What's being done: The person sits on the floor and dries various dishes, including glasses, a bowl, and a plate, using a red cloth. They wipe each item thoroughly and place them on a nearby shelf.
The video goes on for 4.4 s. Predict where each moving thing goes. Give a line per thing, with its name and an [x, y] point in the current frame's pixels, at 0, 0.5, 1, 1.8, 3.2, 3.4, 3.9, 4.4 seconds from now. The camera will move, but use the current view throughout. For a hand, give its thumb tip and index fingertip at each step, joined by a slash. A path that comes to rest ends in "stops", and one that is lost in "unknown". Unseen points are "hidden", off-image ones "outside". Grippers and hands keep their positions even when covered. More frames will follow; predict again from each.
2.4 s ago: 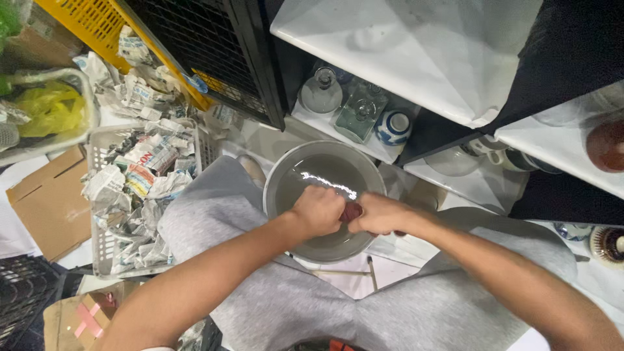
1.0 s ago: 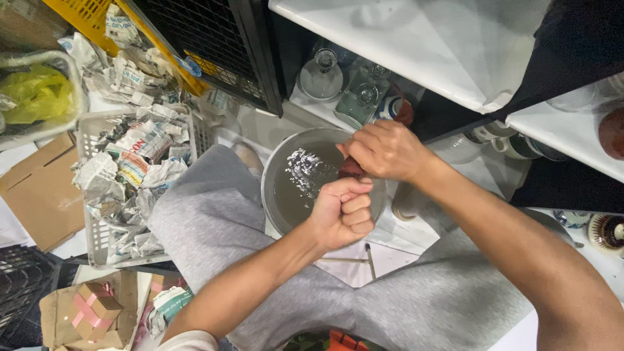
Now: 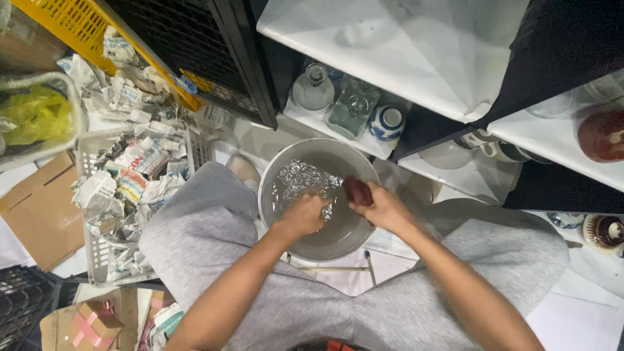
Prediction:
dark red cloth: [358, 192] [352, 189] [336, 197] [344, 187] [282, 172] [303, 178] [312, 193] [342, 236]
clear footed glass vase: hidden hidden hidden hidden [385, 121] [361, 158] [329, 200] [393, 241]
left hand: [320, 222]/[331, 202] [337, 183]/[337, 187] [335, 177]/[336, 173] [341, 190]/[343, 187] [299, 150]/[315, 139] [316, 166]/[326, 160] [318, 179]/[322, 183] [360, 220]/[361, 228]
right hand: [351, 207]/[360, 189] [352, 195]/[360, 178] [353, 201]/[356, 195] [357, 183]/[364, 177] [367, 122]/[389, 101] [349, 163]/[366, 140] [321, 211]/[329, 193] [392, 249]/[401, 226]

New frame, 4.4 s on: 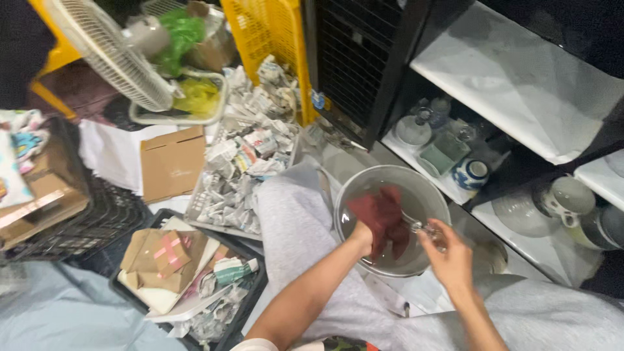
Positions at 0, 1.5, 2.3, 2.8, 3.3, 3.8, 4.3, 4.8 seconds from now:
dark red cloth: [380, 218] [350, 228] [356, 226] [359, 230] [356, 231] stops
clear footed glass vase: [421, 229] [375, 229] [357, 230] [362, 236] [365, 225] [367, 221] [366, 223] [380, 234]
left hand: [397, 208]/[396, 214] [375, 233]/[372, 224] [350, 198]/[356, 209] [370, 212]/[374, 213] [365, 207]/[376, 216] [376, 233]/[382, 227] [358, 214]/[373, 214] [369, 211]/[376, 216]
right hand: [419, 236]/[429, 221] [389, 232]/[385, 235] [370, 247]/[373, 230] [370, 253]/[375, 244] [372, 257]/[373, 246] [373, 253]/[388, 241] [378, 255]/[383, 248] [401, 246]/[397, 241]

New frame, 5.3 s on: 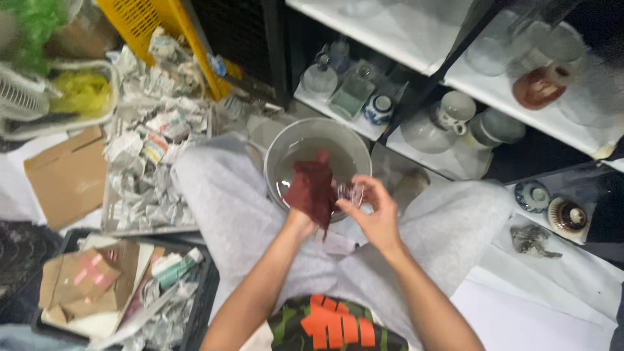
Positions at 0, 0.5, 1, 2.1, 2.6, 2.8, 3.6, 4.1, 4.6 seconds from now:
dark red cloth: [311, 190] [317, 152] [323, 139] [311, 150] [264, 113] [255, 111] [317, 133] [309, 143] [306, 136]
clear footed glass vase: [344, 192] [347, 163] outside outside stops
clear footed glass vase: [321, 71] [321, 71] [321, 71] [321, 71] [316, 80] [318, 76] [313, 118] [315, 117] [305, 114]
left hand: [335, 180]/[335, 168] [319, 137]/[330, 131] [341, 151]/[344, 138] [312, 162]/[325, 158] [270, 109]/[266, 108] [273, 111]/[270, 106] [317, 141]/[326, 135] [316, 140]/[324, 136] [312, 120]/[320, 119]
right hand: [340, 205]/[351, 182] [347, 165]/[358, 151] outside [329, 86]/[327, 76] [311, 86]/[325, 59] [315, 85]/[326, 62] [316, 138]/[330, 118] [318, 139]/[329, 120] [318, 137]/[325, 113]

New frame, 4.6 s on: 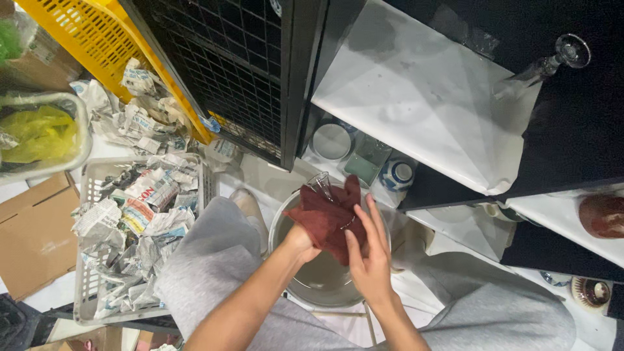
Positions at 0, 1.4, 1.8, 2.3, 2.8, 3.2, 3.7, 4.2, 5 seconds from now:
dark red cloth: [329, 218] [329, 216] [335, 220] [327, 216] [321, 201] [313, 201] [325, 212] [331, 233] [330, 223]
clear footed glass vase: [331, 200] [346, 205] [344, 205] [337, 219] [343, 230] [368, 218] [377, 223] [370, 232] [366, 239]
left hand: [336, 201]/[344, 196] [349, 230]/[352, 220] [349, 229]/[354, 214] [357, 205]/[364, 217] [337, 202]/[339, 201] [344, 203]/[345, 185] [360, 236]/[361, 215] [351, 264]/[359, 253] [355, 246]/[343, 237]
right hand: [349, 233]/[358, 206] [340, 239]/[360, 222] [345, 239]/[363, 223] [338, 247]/[352, 231] [340, 251]/[354, 232] [381, 248]/[390, 227] [393, 251]/[404, 226] [385, 262]/[394, 232] [402, 243]/[379, 252]

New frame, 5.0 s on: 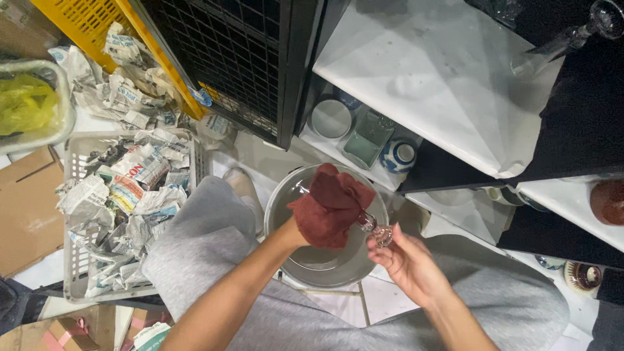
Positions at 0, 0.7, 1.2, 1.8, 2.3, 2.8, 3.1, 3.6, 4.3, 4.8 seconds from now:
dark red cloth: [329, 205] [331, 203] [333, 204] [341, 232] [338, 211] [327, 197] [342, 191] [337, 195] [324, 211] [272, 180]
clear footed glass vase: [365, 221] [362, 210] [370, 208] [368, 228] [394, 227] [380, 205] [519, 47] [507, 29] [525, 17] [518, 13]
left hand: [355, 229]/[343, 219] [349, 204]/[354, 201] [362, 221]/[363, 202] [354, 207]/[376, 225] [358, 201]/[378, 203] [351, 189]/[364, 184] [357, 175]/[365, 180] [352, 196]/[351, 200] [316, 243]/[328, 218] [279, 206]/[306, 158]
right hand: [400, 226]/[376, 234] [376, 239]/[373, 222] [390, 212]/[382, 217] [383, 246]/[385, 226] [396, 240]/[411, 223] [373, 221]/[381, 190] [499, 64]/[530, 39] [464, 74]/[509, 57] [452, 64]/[490, 34] [373, 153]/[389, 136]

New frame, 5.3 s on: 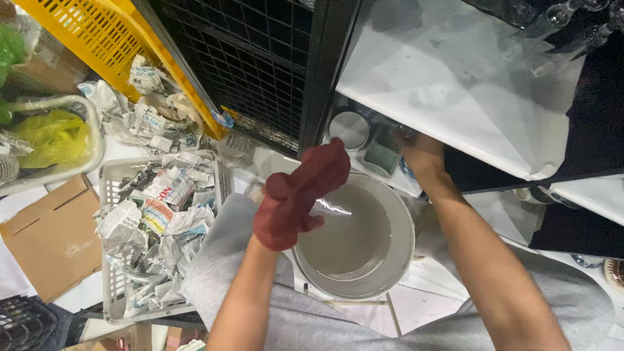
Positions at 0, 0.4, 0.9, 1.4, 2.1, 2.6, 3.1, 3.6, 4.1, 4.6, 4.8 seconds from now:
dark red cloth: [298, 193] [302, 194] [349, 213] [344, 211] [343, 209] [347, 211] [339, 204] [332, 191] [331, 196] [349, 220] [354, 224]
clear footed glass vase: [406, 134] [408, 143] [368, 197] [347, 196] [339, 186] [348, 189] [349, 204] [360, 217] [408, 199] [392, 217] [394, 220]
left hand: [314, 220]/[331, 165] [312, 206]/[334, 162] [360, 212]/[365, 199] [355, 204]/[366, 197] [355, 201]/[365, 196] [364, 225]/[366, 207] [344, 197]/[350, 189] [336, 201]/[341, 189] [362, 202]/[363, 193] [377, 226]/[382, 221] [380, 225]/[394, 217]
right hand: [391, 131]/[408, 114] [404, 143]/[415, 129] [380, 217]/[390, 195] [353, 229]/[378, 199] [354, 249]/[377, 218] [363, 226]/[385, 202] [359, 228]/[375, 216] [373, 223]/[369, 219] [443, 202]/[437, 208] [427, 208]/[423, 215] [426, 216]/[422, 221]

